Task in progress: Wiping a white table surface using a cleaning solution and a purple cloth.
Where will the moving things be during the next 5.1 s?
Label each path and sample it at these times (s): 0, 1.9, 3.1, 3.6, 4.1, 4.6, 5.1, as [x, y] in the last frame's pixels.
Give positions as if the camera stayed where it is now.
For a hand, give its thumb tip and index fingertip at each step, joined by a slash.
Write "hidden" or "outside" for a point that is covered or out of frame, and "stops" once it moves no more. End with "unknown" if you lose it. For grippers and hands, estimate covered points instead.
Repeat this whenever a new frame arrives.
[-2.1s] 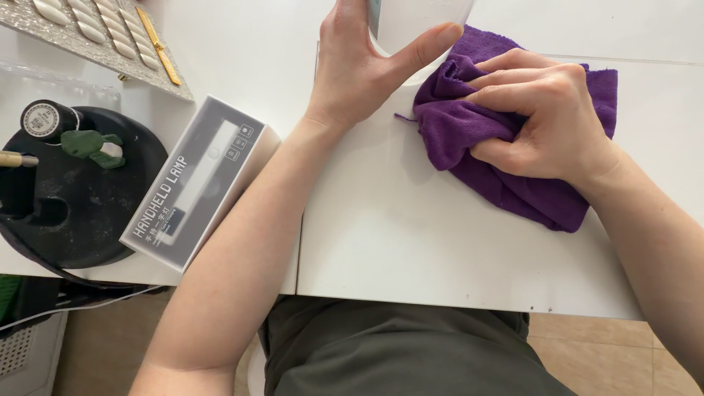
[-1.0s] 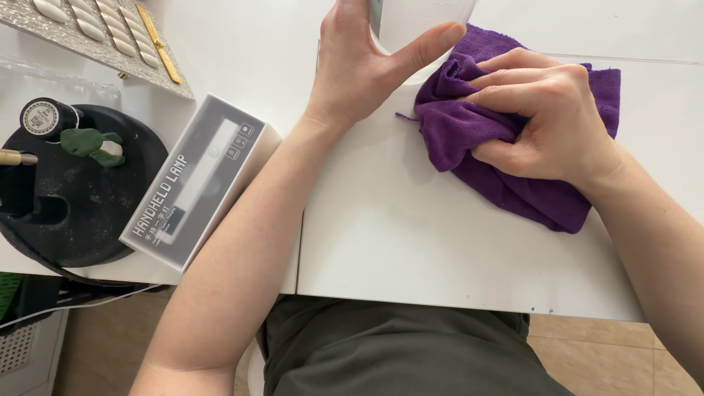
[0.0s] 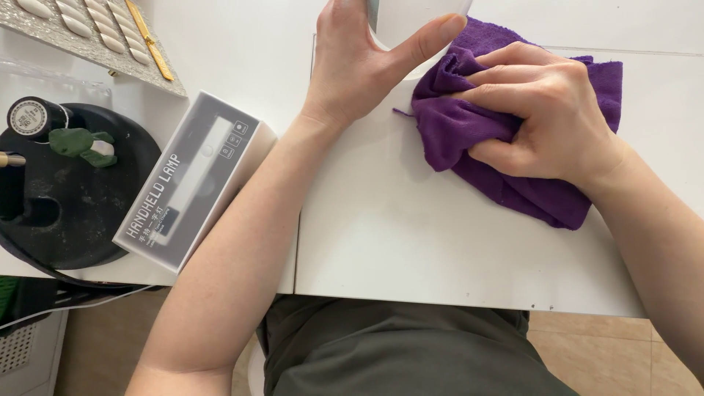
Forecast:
purple cloth: [507, 126] [504, 124] [522, 111] [508, 122] [491, 134] [500, 128] [490, 127]
translucent plastic cleaning solution bottle: [417, 22] [413, 25] [410, 7] [410, 5] [409, 4] [409, 4] outside
right hand: [483, 139]/[466, 98] [483, 135]/[466, 99] [475, 105]/[480, 71] [468, 125]/[464, 95] [453, 147]/[441, 118] [463, 138]/[453, 108] [442, 129]/[438, 101]

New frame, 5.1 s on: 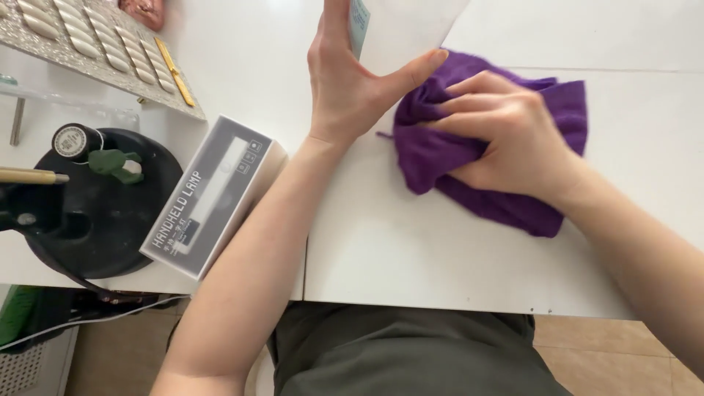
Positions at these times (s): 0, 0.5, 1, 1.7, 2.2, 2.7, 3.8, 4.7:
purple cloth: [484, 143] [440, 139] [452, 131] [479, 142] [496, 129] [509, 119] [534, 113] [520, 121]
translucent plastic cleaning solution bottle: [403, 35] [350, 33] [355, 33] [384, 38] [387, 37] [390, 39] stops
left hand: [437, 56]/outside [389, 19]/outside [405, 26]/outside [426, 47]/outside stops
right hand: [440, 146]/[436, 121] [419, 156]/[382, 133] [426, 146]/[384, 118] [449, 149]/[419, 123] [453, 135]/[438, 107] [468, 121]/[454, 86] [485, 93]/[497, 79] [470, 123]/[465, 94]

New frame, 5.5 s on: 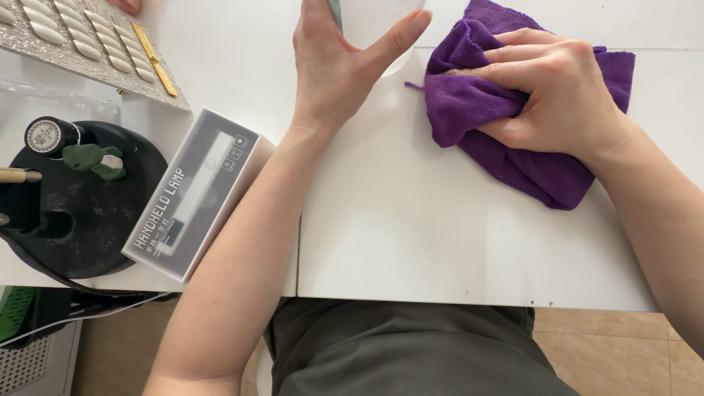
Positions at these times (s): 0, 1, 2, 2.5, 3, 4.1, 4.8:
purple cloth: [519, 105] [555, 87] [536, 97] [517, 107] stops
left hand: [421, 25]/outside [424, 23]/outside [422, 23]/outside [424, 23]/outside [422, 23]/outside [424, 25]/outside [428, 32]/[388, 4]
right hand: [467, 109]/[469, 81] [493, 66]/[506, 46] [479, 87]/[487, 67] [463, 110]/[457, 82] [461, 110]/[463, 84] [461, 111]/[475, 89] [461, 112]/[464, 83]

